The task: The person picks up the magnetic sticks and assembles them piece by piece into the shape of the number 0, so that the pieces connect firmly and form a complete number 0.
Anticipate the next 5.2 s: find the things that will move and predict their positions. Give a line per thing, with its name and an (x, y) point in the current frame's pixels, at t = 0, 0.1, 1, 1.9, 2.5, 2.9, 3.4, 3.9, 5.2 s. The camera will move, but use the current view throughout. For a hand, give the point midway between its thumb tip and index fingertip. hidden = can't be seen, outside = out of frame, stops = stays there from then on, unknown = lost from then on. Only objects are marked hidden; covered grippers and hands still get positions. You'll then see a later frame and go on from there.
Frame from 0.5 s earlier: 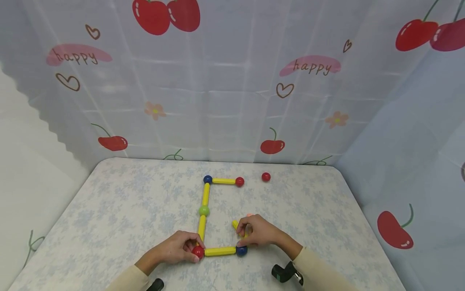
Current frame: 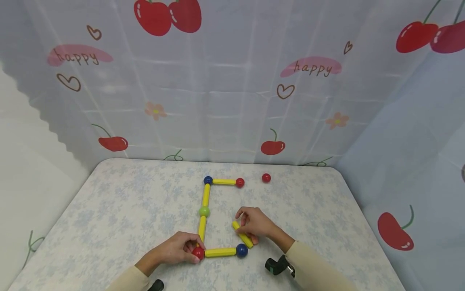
left hand: (205, 255) (205, 255) (205, 254) (205, 255) (205, 254) (205, 254) (206, 253) (210, 240) (249, 250)
right hand: (237, 226) (237, 226) (237, 221) (239, 217) (254, 195) (267, 178) stops

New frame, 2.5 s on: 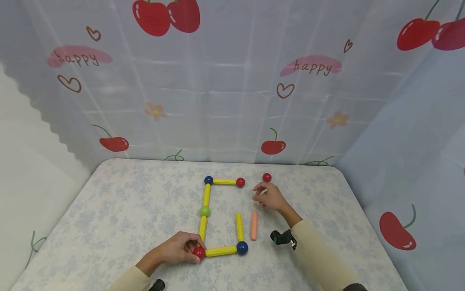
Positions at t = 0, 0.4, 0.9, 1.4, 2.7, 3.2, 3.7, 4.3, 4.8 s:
red magnetic ball: (267, 177) (266, 177) (267, 177) (267, 176) (267, 177) (261, 182) (249, 191) (241, 204) (240, 208)
left hand: (205, 254) (206, 254) (206, 253) (210, 240) (250, 250) stops
right hand: (255, 195) (268, 178) (268, 176) (268, 176) (268, 176) (259, 182) (247, 191) (240, 204) (239, 207)

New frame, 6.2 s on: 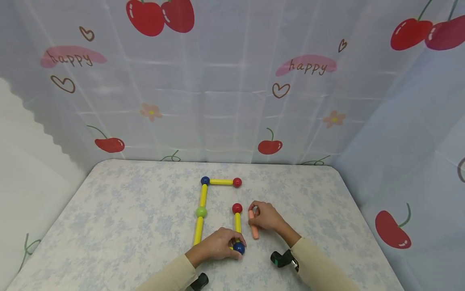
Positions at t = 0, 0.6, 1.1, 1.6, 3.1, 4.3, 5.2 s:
pink magnetic stick: (253, 225) (245, 201) (240, 194) (237, 192) stops
left hand: (246, 252) (246, 252) (246, 252) (246, 252) (206, 208) stops
right hand: (250, 217) (245, 193) (240, 189) stops

